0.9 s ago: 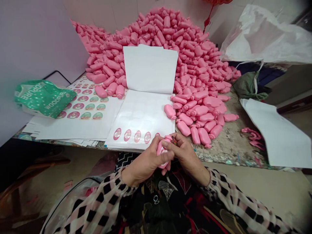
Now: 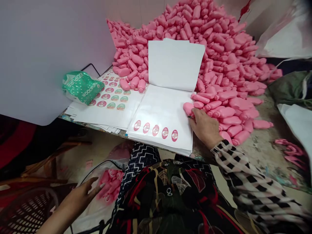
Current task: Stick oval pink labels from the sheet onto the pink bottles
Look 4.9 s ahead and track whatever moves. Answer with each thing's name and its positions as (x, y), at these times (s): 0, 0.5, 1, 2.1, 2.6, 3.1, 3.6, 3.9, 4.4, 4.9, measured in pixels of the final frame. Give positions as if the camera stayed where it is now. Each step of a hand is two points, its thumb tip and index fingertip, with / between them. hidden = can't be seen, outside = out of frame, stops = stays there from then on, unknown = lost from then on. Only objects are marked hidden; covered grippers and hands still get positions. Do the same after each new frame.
pink plastic bottle: (189, 109) (158, 140) (168, 135) (170, 137) (170, 136) (161, 129) (171, 138) (165, 140) (173, 139) (172, 139)
oval pink label: (175, 135) (175, 135) (175, 135) (175, 135) (175, 135) (173, 147) (171, 156) (174, 155) (173, 139) (172, 140)
small metal peeling tool: (181, 147) (177, 149) (180, 131) hidden hidden hidden hidden hidden hidden hidden
left hand: (105, 182)/(102, 180) (163, 131)/(166, 132) (172, 141)/(172, 135) (171, 142)/(172, 130) (172, 144)/(173, 130) (157, 119)/(162, 121) (172, 146)/(168, 135) (173, 139)/(175, 131) (166, 122)/(178, 127) (166, 123)/(179, 128)
right hand: (191, 119)/(192, 113) (174, 155)/(170, 146) (183, 133)/(182, 133) (180, 134)/(181, 136) (182, 134)/(183, 137) (178, 144)/(179, 144) (176, 152)/(177, 152) (179, 150)/(180, 151) (181, 137)/(180, 140) (180, 139)/(178, 141)

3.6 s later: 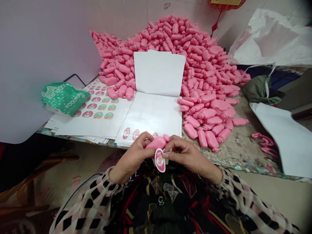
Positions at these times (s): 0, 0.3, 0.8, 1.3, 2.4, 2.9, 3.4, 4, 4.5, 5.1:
pink plastic bottle: (157, 143) (152, 146) (159, 143) (159, 144) (160, 145) (161, 148) (158, 145) (130, 160) hidden hidden
pink plastic bottle: (191, 131) (191, 131) (191, 131) (191, 131) (191, 131) (191, 131) (191, 131) (191, 131) (189, 128) (149, 156)
oval pink label: (160, 160) (163, 159) (161, 144) (160, 144) (161, 147) (161, 152) (157, 146) (128, 161) hidden hidden
small metal peeling tool: hidden hidden hidden hidden (170, 141) (173, 141) (168, 147) (177, 140) (188, 134) (157, 158)
left hand: (160, 151)/(156, 140) (161, 143)/(163, 135) (154, 128)/(166, 131) (154, 128)/(167, 132) (154, 130)/(168, 135) (158, 131)/(170, 139) (152, 130)/(162, 134) (140, 155)/(137, 149) unknown
right hand: (164, 156)/(166, 155) (167, 154)/(168, 154) (168, 141)/(168, 144) (167, 142)/(166, 144) (165, 146)/(166, 142) (164, 144)/(170, 140) (157, 157)/(164, 139) (173, 141)/(173, 140) (190, 134)/(192, 129) (154, 159)/(151, 146)

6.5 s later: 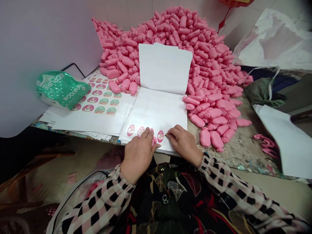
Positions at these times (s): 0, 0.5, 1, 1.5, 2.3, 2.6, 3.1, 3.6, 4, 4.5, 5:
pink plastic bottle: (154, 140) (153, 141) (154, 141) (154, 141) (154, 141) (154, 141) (154, 141) (154, 142) (155, 142) (154, 143) (160, 144)
oval pink label: (160, 136) (160, 136) (160, 136) (160, 136) (160, 136) (160, 136) (160, 136) (160, 136) (160, 136) (166, 133) (164, 142)
left hand: (156, 144)/(153, 132) (156, 144)/(153, 131) (157, 144)/(153, 131) (157, 144)/(153, 131) (156, 144)/(153, 131) (157, 144)/(153, 131) (157, 144)/(153, 132) (157, 144)/(153, 132) (159, 145)/(153, 132) (160, 146)/(153, 131) (153, 123)/(170, 129)
right hand: (168, 134)/(168, 136) (168, 134)/(168, 136) (168, 133)/(168, 135) (169, 132)/(169, 134) (169, 134)/(169, 136) (168, 134)/(168, 136) (168, 136)/(168, 138) (167, 134)/(168, 137) (164, 133)/(167, 136) (169, 131)/(174, 134) (170, 140)/(175, 142)

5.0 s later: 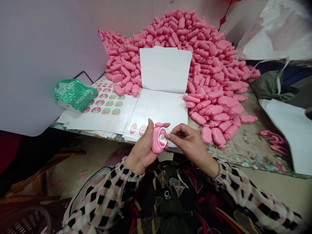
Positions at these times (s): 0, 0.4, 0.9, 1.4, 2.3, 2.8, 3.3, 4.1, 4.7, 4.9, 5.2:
pink plastic bottle: (158, 138) (161, 139) (161, 140) (162, 141) (167, 156) (100, 193) hidden hidden hidden hidden hidden
pink plastic bottle: (206, 135) (206, 135) (206, 135) (206, 135) (206, 135) (207, 133) (173, 134) (151, 148) (152, 150) (153, 149) hidden
oval pink label: (162, 137) (163, 139) (162, 140) (163, 143) (168, 155) (101, 193) hidden hidden hidden hidden hidden
small metal peeling tool: hidden hidden hidden hidden hidden hidden (179, 144) (158, 129) (158, 130) hidden hidden
left hand: (152, 120)/(169, 126) (155, 121)/(172, 126) (155, 120)/(172, 126) (164, 129)/(168, 130) (178, 169)/(176, 157) (108, 198)/(109, 183) (142, 154)/(150, 146) (151, 150)/(154, 138) (149, 151)/(157, 139) stops
right hand: (168, 134)/(173, 137) (168, 137)/(171, 139) (167, 138)/(170, 140) (167, 139)/(170, 141) (163, 142)/(167, 141) (204, 136)/(210, 131) (174, 143)/(177, 131) (159, 128)/(161, 129) (159, 129)/(160, 131) (159, 131)/(159, 132) (157, 132)/(159, 134)

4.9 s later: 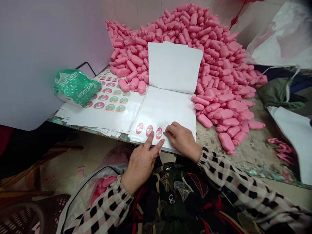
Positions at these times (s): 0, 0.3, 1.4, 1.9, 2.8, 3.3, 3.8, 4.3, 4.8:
pink plastic bottle: (159, 151) hidden hidden hidden (142, 157) (163, 144) (164, 144) (166, 144) (168, 143)
oval pink label: (159, 133) (159, 133) (158, 132) (159, 133) (167, 131) (163, 143) (162, 143) (163, 143) (165, 142)
left hand: (155, 153)/(163, 140) (157, 152)/(164, 140) (155, 154)/(164, 139) (156, 154)/(165, 138) (140, 142)/(147, 139) (158, 125)/(169, 128) (158, 124)/(169, 128) (158, 127)/(170, 128) (176, 150)/(170, 133)
right hand: (166, 132)/(167, 134) (165, 133)/(166, 135) (163, 132)/(166, 135) (164, 132)/(167, 136) (172, 131)/(176, 134) (170, 142)/(174, 145) (168, 142)/(172, 145) (169, 142)/(172, 145) (173, 143)/(172, 142)

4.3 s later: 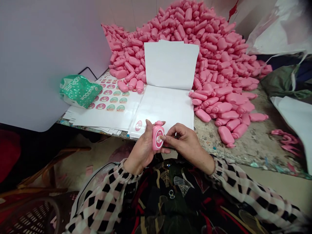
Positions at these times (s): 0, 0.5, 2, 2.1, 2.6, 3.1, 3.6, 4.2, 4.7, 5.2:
pink plastic bottle: (202, 115) (202, 115) (200, 112) (200, 112) (178, 124) (134, 142) (146, 146) (149, 146) (151, 146) hidden
small metal peeling tool: hidden hidden hidden hidden hidden (159, 128) (154, 124) (153, 125) hidden hidden
left hand: (152, 122)/(165, 124) (169, 143)/(165, 128) (112, 177)/(114, 175) (112, 183)/(112, 179) (153, 144)/(157, 135) (146, 142)/(142, 136) (147, 147)/(151, 135) (146, 147)/(152, 135) stops
right hand: (163, 137)/(168, 139) (167, 137)/(167, 137) (201, 118)/(201, 116) (201, 118)/(202, 115) (182, 125)/(182, 117) (160, 126)/(159, 127) (155, 123)/(156, 125) (155, 125)/(155, 126) (154, 126)/(154, 129) (151, 126)/(154, 128)

